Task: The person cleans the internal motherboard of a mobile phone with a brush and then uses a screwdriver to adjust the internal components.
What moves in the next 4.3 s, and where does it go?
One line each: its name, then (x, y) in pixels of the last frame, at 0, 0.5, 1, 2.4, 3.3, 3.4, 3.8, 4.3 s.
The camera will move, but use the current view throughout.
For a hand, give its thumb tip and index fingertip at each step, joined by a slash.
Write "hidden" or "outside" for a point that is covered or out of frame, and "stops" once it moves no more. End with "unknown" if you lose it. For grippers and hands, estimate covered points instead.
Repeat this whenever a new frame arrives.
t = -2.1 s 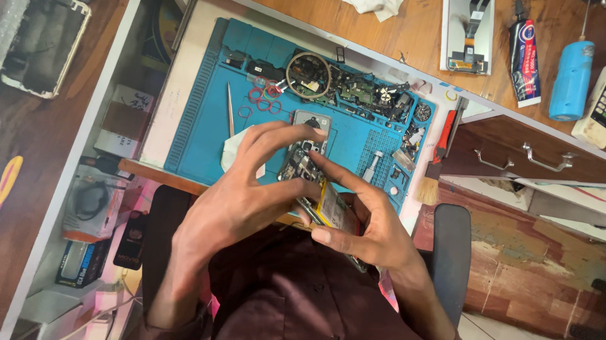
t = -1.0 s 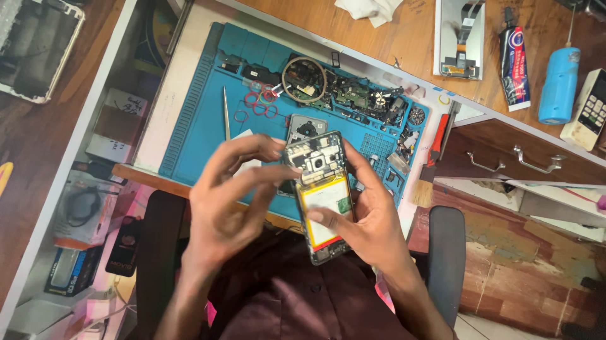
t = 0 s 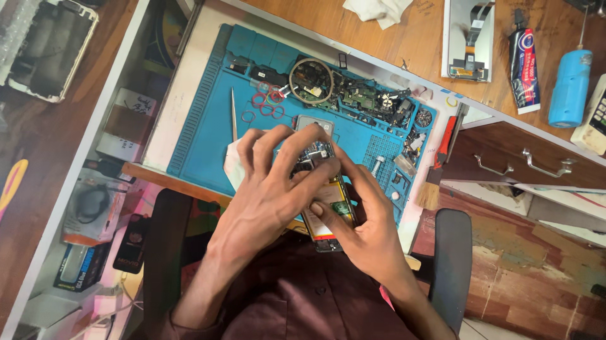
opened smartphone with yellow-edged battery: (326, 194) (330, 185) (327, 190) (342, 193) (333, 174) stops
left hand: (311, 186)/(331, 166) (305, 186)/(321, 168) (313, 191)/(325, 169) (317, 185)/(318, 169) (312, 176)/(317, 168) (313, 178)/(315, 172) (313, 176)/(315, 174) (309, 174)/(311, 170)
right hand: (314, 205)/(335, 146) (327, 195)/(350, 138) (323, 200)/(342, 143) (348, 191)/(349, 143) (332, 181)/(344, 143) (331, 182)/(346, 142) (335, 180)/(352, 136) (335, 180)/(352, 136)

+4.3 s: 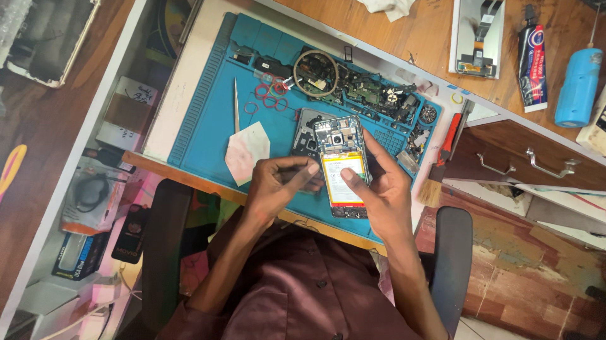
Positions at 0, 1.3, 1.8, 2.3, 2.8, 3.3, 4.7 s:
opened smartphone with yellow-edged battery: (343, 168) (346, 170) (344, 168) (344, 169) (342, 167) (339, 168) (332, 175)
left hand: (314, 167)/(316, 163) (317, 173)/(319, 168) (324, 169)/(330, 153) (318, 175)/(335, 155) (314, 176)/(327, 163) (303, 170)/(327, 149) (309, 164)/(313, 156)
right hand: (341, 173)/(359, 129) (347, 175)/(360, 128) (345, 175)/(363, 129) (342, 176)/(359, 129) (340, 175)/(357, 128) (338, 175)/(354, 130) (330, 180)/(349, 137)

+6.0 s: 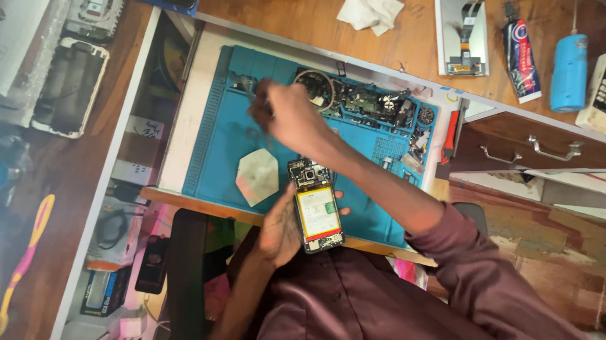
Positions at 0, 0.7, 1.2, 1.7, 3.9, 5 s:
opened smartphone with yellow-edged battery: (315, 204) (323, 202) (332, 203) (336, 207) (328, 207) (333, 198)
metal tweezers: (265, 127) hidden hidden hidden hidden (404, 196)
left hand: (290, 181)/(326, 178) (288, 173)/(333, 172) (297, 175)/(336, 168) (302, 178)/(345, 175) (290, 175)/(321, 152) (329, 184)/(321, 132)
right hand: (254, 113)/(260, 105) (581, 153)/(553, 152) unknown

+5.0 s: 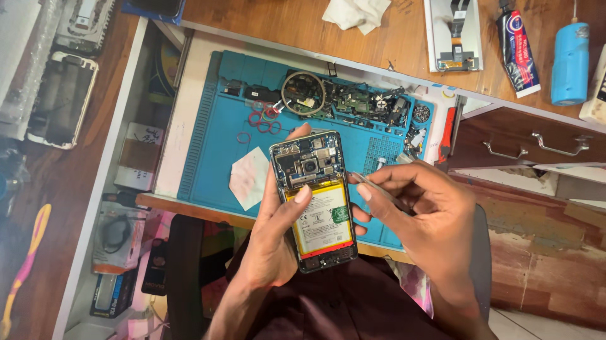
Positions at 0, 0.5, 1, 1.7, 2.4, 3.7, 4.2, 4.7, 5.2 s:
opened smartphone with yellow-edged battery: (314, 201) (302, 186) (290, 176) (285, 184) (293, 182) (285, 173) (314, 190) stops
metal tweezers: (386, 195) (380, 199) (358, 200) (350, 200) (378, 197) (362, 193) (379, 187) (368, 188) (367, 187)
left hand: (307, 187)/(300, 132) (335, 196)/(322, 158) (329, 188)/(334, 174) (321, 183)/(323, 169) (325, 188)/(330, 186) (331, 184)/(328, 175) (334, 223)/(328, 220) (330, 201)/(256, 128) (326, 190)/(290, 137)
right hand: (366, 195)/(371, 179) (364, 197)/(367, 181) (346, 194)/(353, 184) (342, 202)/(346, 189) (366, 197)/(366, 182) (356, 191)/(361, 177) (358, 186)/(366, 169) (356, 191)/(361, 174) (354, 188)/(357, 173)

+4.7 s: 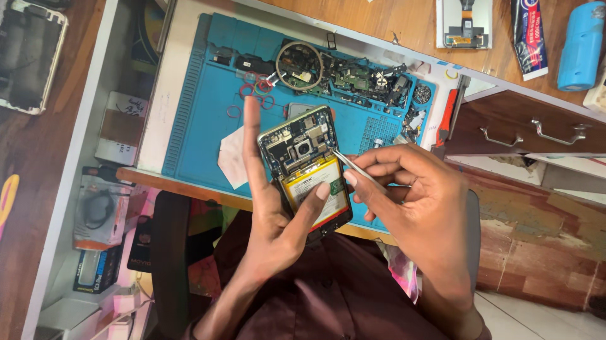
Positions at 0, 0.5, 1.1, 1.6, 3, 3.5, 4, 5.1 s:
metal tweezers: (365, 176) (364, 176) (362, 176) (388, 162) (379, 174) (366, 182) (357, 181) (360, 184)
left hand: (324, 189)/(246, 106) (320, 177)/(283, 117) (303, 165)/(285, 109) (309, 169)/(291, 114) (312, 170)/(294, 117) (316, 169)/(297, 120) (313, 171)/(289, 121) (328, 177)/(295, 113)
right hand: (353, 179)/(359, 161) (350, 176)/(354, 159) (348, 175)/(354, 160) (374, 162)/(385, 146) (362, 172)/(371, 155) (352, 183)/(360, 171) (343, 181)/(351, 170) (350, 185)/(358, 174)

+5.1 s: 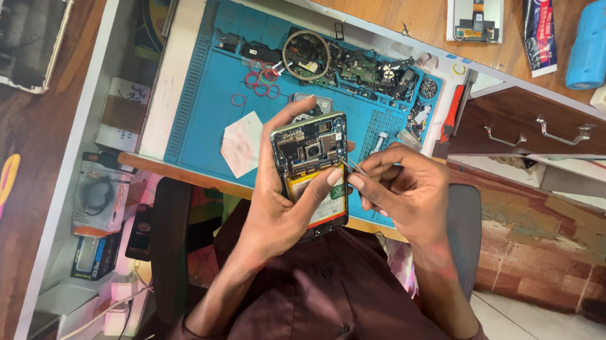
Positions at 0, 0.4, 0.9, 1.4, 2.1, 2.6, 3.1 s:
opened smartphone with yellow-edged battery: (312, 177) (311, 180) (306, 176) (305, 181) (310, 186) (311, 195) (318, 209)
metal tweezers: (366, 179) (368, 184) (363, 181) (362, 183) (365, 182) (378, 196) (384, 176)
left hand: (337, 170)/(305, 103) (331, 177)/(309, 117) (326, 177)/(314, 125) (332, 180)/(320, 125) (310, 177)/(309, 113) (308, 183)/(306, 116) (316, 202)/(318, 125)
right hand: (356, 179)/(365, 169) (357, 184)/(365, 176) (351, 181)/(359, 171) (351, 184)/(359, 174) (352, 185)/(359, 175) (364, 193)/(369, 182) (370, 175)/(377, 159)

